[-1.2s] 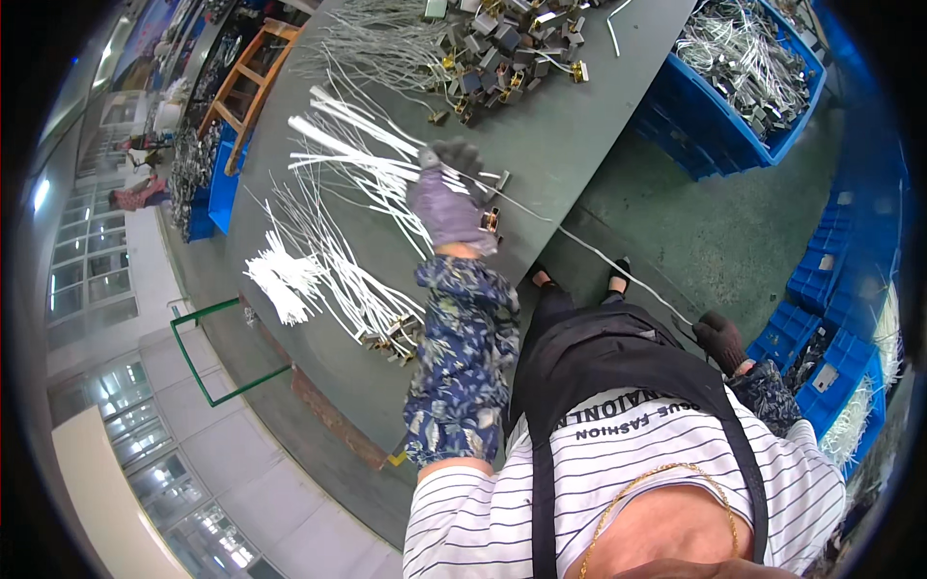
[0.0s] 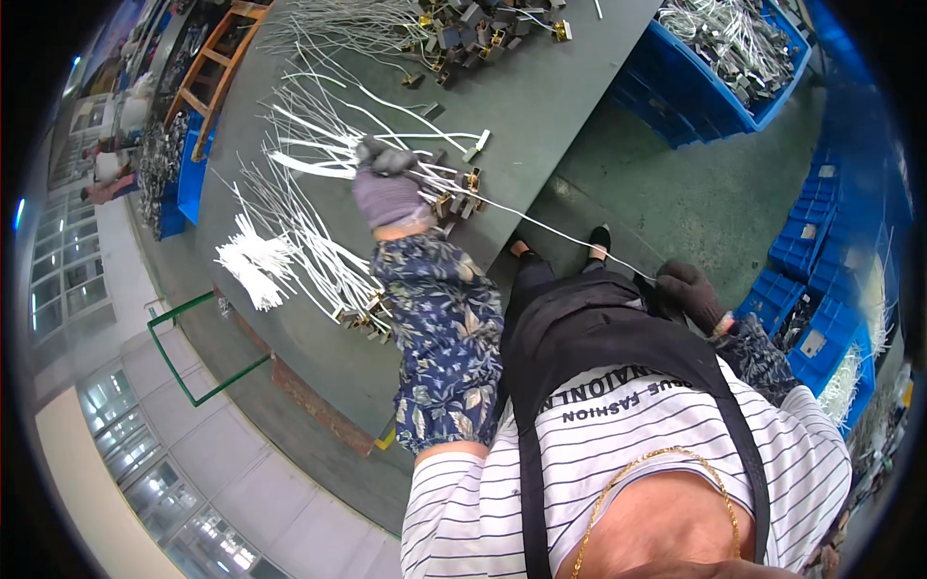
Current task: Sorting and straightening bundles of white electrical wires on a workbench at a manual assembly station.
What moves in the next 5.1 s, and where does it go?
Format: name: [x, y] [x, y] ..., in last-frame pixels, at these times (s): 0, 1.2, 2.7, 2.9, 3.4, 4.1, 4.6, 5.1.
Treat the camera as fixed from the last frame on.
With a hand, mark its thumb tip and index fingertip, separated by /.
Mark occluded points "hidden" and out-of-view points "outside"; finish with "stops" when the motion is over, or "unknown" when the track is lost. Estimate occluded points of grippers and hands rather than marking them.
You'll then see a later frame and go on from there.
bundle of white sleeving tubes: [330, 152] [382, 122] [246, 166] [257, 163] [363, 129] [269, 134] [338, 147] [351, 147]
white wire with metal connector: [543, 226] [502, 190] hidden hidden hidden hidden hidden hidden
white wire with metal connector: hidden hidden [337, 50] [358, 83] [384, 104] [493, 164] [482, 181] [400, 145]
left hand: [361, 150]/[368, 147] [460, 159]/[466, 159] [278, 178]/[285, 188] [286, 185]/[298, 192] [395, 138]/[404, 136] [322, 116]/[330, 108] [400, 158]/[415, 157] [387, 175]/[403, 186]
right hand: [667, 284]/[663, 288] [609, 231]/[608, 235] [326, 134]/[332, 119] [441, 135]/[445, 121] [491, 207]/[488, 204] [679, 281]/[680, 289] [632, 255]/[632, 265] [464, 134]/[474, 93]

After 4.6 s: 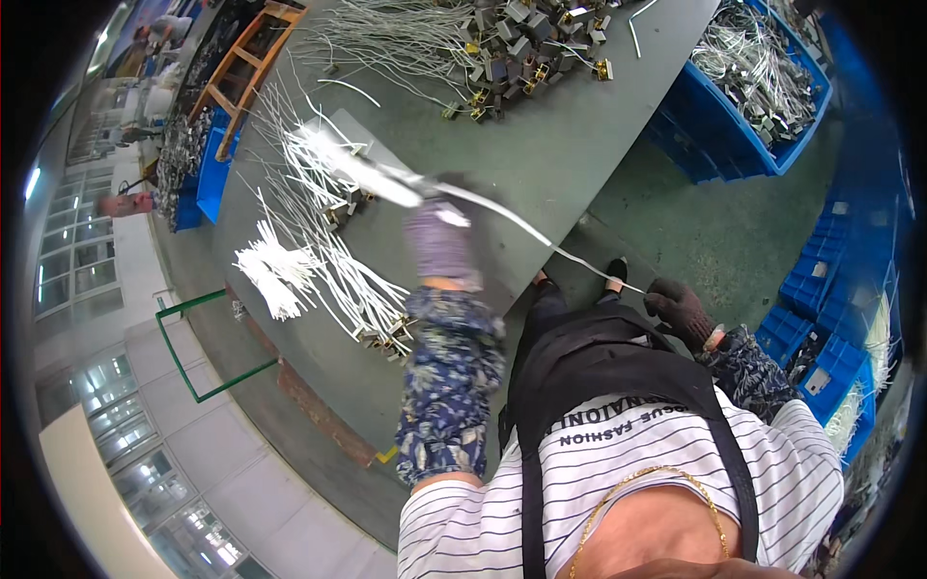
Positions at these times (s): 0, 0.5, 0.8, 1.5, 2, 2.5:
bundle of white sleeving tubes: [369, 171] [381, 170] [372, 205] [328, 154] [354, 174] [355, 183]
white wire with metal connector: [514, 219] [432, 173] [421, 149] stops
white wire with metal connector: hidden hidden [432, 102] [539, 211] [544, 226] [536, 222]
left hand: [431, 187]/[447, 187] [416, 202]/[431, 215] [420, 201]/[441, 199] [378, 142]/[395, 138] [391, 166]/[413, 158] [396, 172]/[420, 163]
right hand: [652, 297]/[651, 306] [498, 169]/[509, 126] [522, 144]/[533, 134] [689, 328]/[693, 336] [694, 329]/[699, 329] [688, 322]/[692, 326]

